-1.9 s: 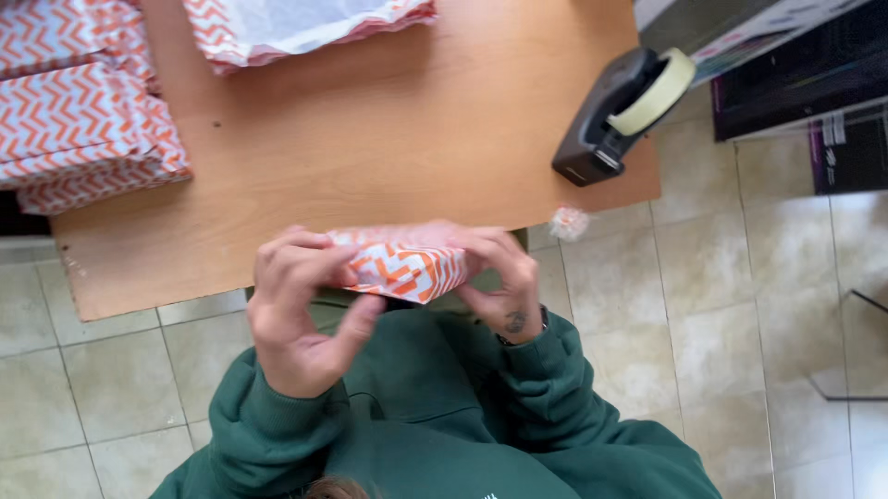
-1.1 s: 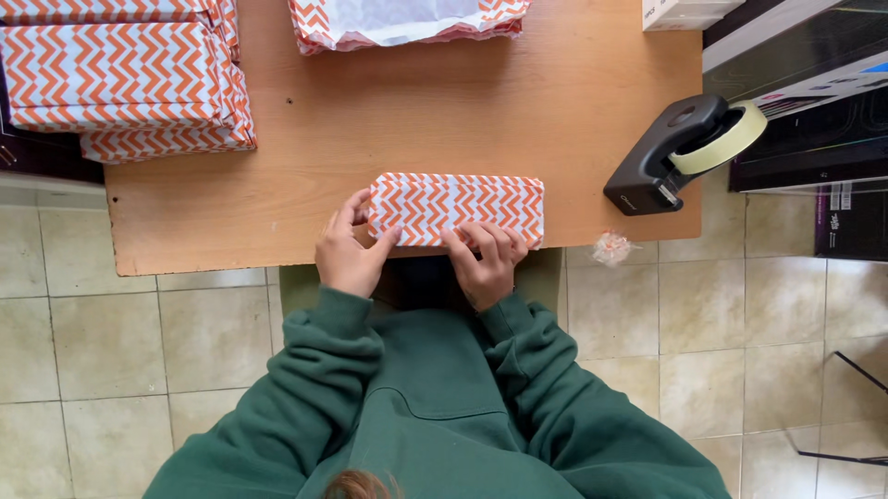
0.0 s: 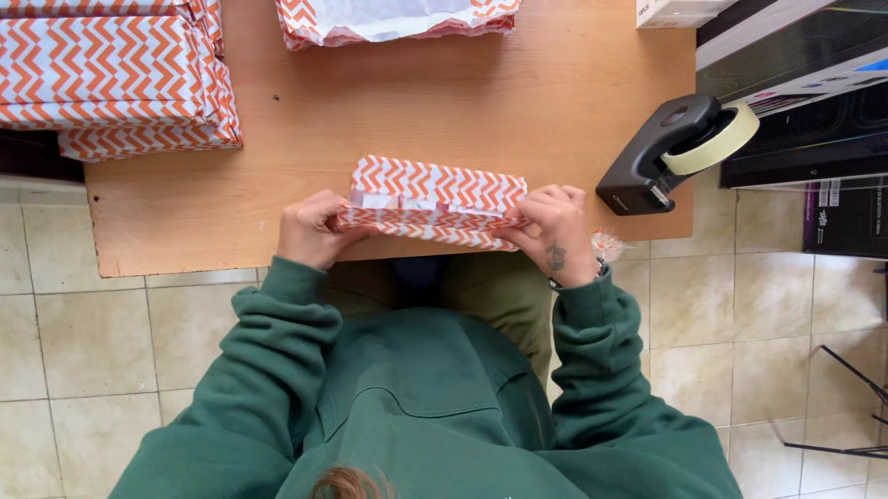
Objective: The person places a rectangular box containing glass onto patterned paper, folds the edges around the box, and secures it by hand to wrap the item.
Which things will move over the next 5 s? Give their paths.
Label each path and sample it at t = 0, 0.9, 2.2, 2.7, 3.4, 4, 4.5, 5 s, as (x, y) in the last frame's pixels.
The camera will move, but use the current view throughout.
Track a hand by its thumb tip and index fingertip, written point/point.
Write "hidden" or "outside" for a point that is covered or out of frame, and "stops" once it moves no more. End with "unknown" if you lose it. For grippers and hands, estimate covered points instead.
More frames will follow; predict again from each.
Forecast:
orange chevron wrapping paper sheet: (436, 202) (398, 181) (402, 155) (403, 149) (402, 150) (388, 150) (393, 144) (392, 142)
white glass screen protector box: hidden (407, 206) (402, 197) (403, 193) (403, 192) (391, 188) (387, 180) (388, 179)
left hand: (378, 223)/(358, 214) (350, 181)/(365, 138) (430, 248)/(421, 178) (432, 244)/(420, 175) (435, 245)/(409, 181) (369, 229)/(312, 157) (369, 203)/(357, 206) (372, 196)/(361, 206)
right hand: (491, 234)/(510, 230) (422, 266)/(422, 234) (456, 256)/(476, 239) (454, 166)/(464, 130) (440, 232)/(456, 210) (412, 228)/(430, 206) (405, 210)/(418, 209) (405, 209)/(414, 206)

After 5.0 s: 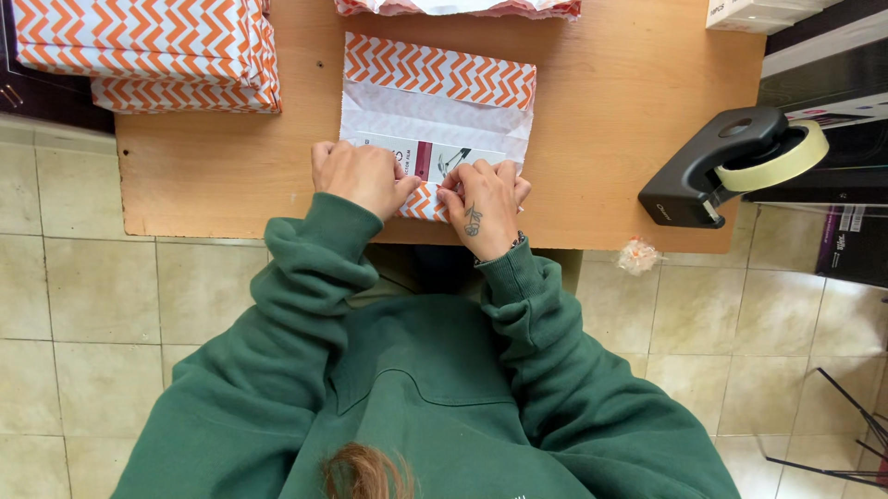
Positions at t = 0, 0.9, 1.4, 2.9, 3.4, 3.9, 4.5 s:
left hand: (408, 180)/(396, 189) (407, 175)/(390, 175) (411, 174)/(395, 176) (421, 183)/(410, 189) (425, 183)/(414, 189) (419, 182)/(421, 190) (421, 204)/(418, 173)
right hand: (441, 197)/(451, 195) (438, 198)/(447, 197) (437, 197)/(448, 196) (439, 202)/(441, 170) (438, 202)/(442, 170) (430, 188)/(431, 173) (435, 180)/(440, 181)

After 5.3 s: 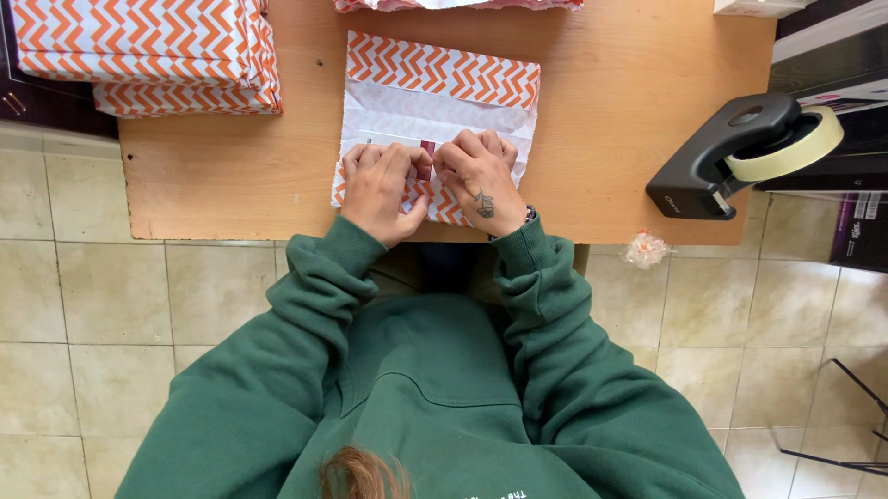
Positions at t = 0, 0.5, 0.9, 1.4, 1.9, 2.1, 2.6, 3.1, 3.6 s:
orange chevron wrapping paper sheet: (437, 126) (438, 126) (438, 126) (437, 125) (437, 124) (437, 126) (437, 128) (437, 126) (453, 136)
white glass screen protector box: (427, 161) (428, 160) (428, 160) (428, 160) (429, 159) (430, 161) (437, 165) (438, 163) (441, 182)
left hand: (423, 202)/(426, 167) (422, 201)/(427, 164) (422, 201)/(427, 165) (423, 201)/(428, 163) (424, 201)/(430, 160) (422, 201)/(428, 145) (412, 196)/(415, 148) (422, 195)/(429, 153) (441, 222)/(437, 230)
right hand: (439, 175)/(445, 175) (441, 171)/(445, 175) (441, 171)/(446, 175) (443, 170)/(446, 174) (453, 158)/(453, 162) (471, 146)/(470, 151) (657, 267)/(642, 271) (650, 262)/(635, 267) (515, 246)/(527, 228)

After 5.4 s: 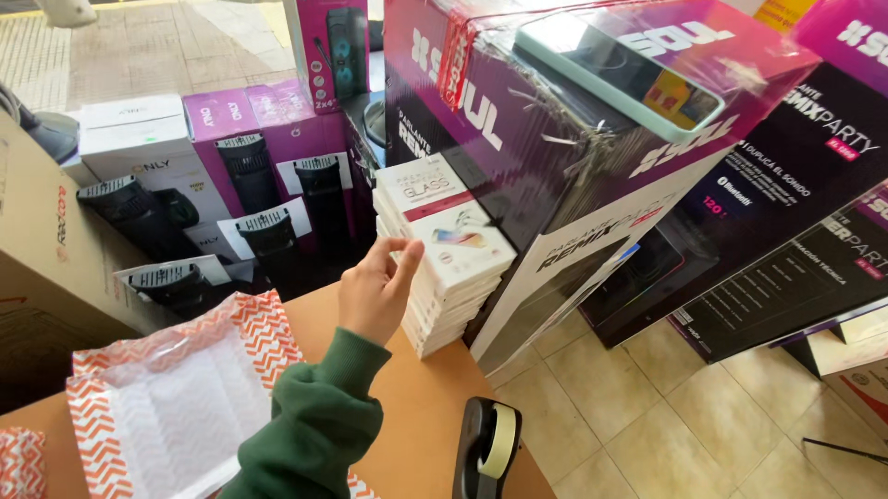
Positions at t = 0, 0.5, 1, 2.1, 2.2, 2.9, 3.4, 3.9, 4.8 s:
orange chevron wrapping paper sheet: hidden outside outside (130, 417) (82, 432) outside stops
left hand: (412, 245)/(421, 254) outside outside (146, 485)/(109, 457) outside outside outside outside outside

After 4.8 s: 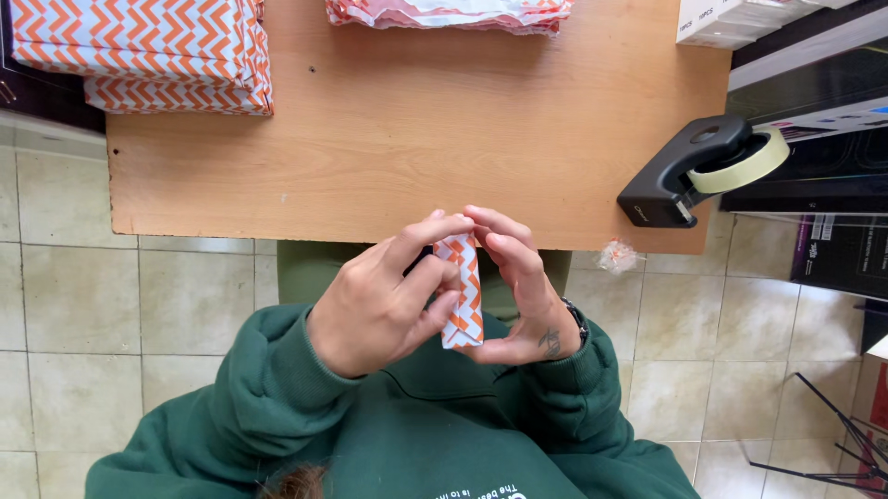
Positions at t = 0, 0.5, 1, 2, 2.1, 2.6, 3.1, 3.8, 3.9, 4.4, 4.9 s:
box wrapped in orange chevron paper: (461, 288) (453, 285) (449, 286) (450, 287) (449, 287) (457, 285) (455, 289) (456, 290) (456, 290) (454, 271) (449, 264)
left hand: (452, 278)/(447, 273) (447, 277)/(443, 272) (447, 273)/(443, 266) (453, 264)/(444, 268) (459, 266)/(449, 267) (481, 334)/(454, 222) (482, 334)/(458, 233) (483, 338)/(459, 235) (481, 340)/(458, 234) (494, 311)/(450, 232) (464, 284)/(454, 279)
right hand: (452, 332)/(484, 234) (441, 330)/(482, 243) (436, 327)/(478, 248) (463, 290)/(458, 262) (456, 287)/(461, 271) (475, 291)/(472, 287) (476, 295)/(476, 295) (487, 295)/(485, 297) (490, 296)/(488, 298) (497, 276)/(504, 272) (483, 281)/(485, 282)

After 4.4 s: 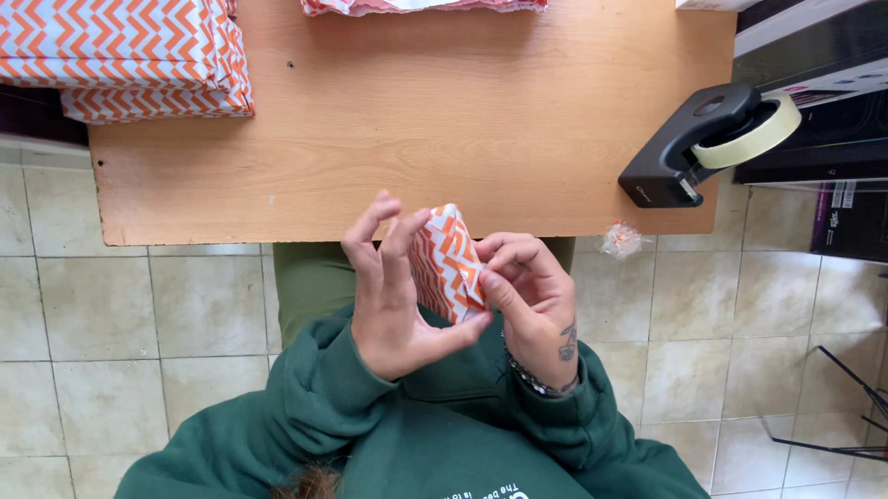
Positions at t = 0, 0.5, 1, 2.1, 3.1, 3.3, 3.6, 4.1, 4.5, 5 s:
box wrapped in orange chevron paper: (447, 265) (442, 258) (446, 254) (440, 257) (441, 278) (442, 278) (444, 277) (444, 277) (450, 279) (450, 285)
left hand: (485, 305)/(434, 226) (453, 279)/(442, 274) (437, 270)/(429, 287) (432, 267)/(425, 282) (429, 238)/(424, 272) (429, 238)/(423, 272) (429, 237)/(424, 271) (420, 236)/(421, 268) (422, 233)/(422, 270) (438, 242)/(417, 228)
right hand: (488, 269)/(495, 264) (473, 275)/(476, 275) (470, 275)/(466, 281) (479, 276)/(473, 285) (474, 275)/(469, 281) (480, 269)/(476, 276) (491, 262)/(486, 266) (440, 316)/(441, 289) (467, 255)/(458, 213) (451, 243)/(443, 215)

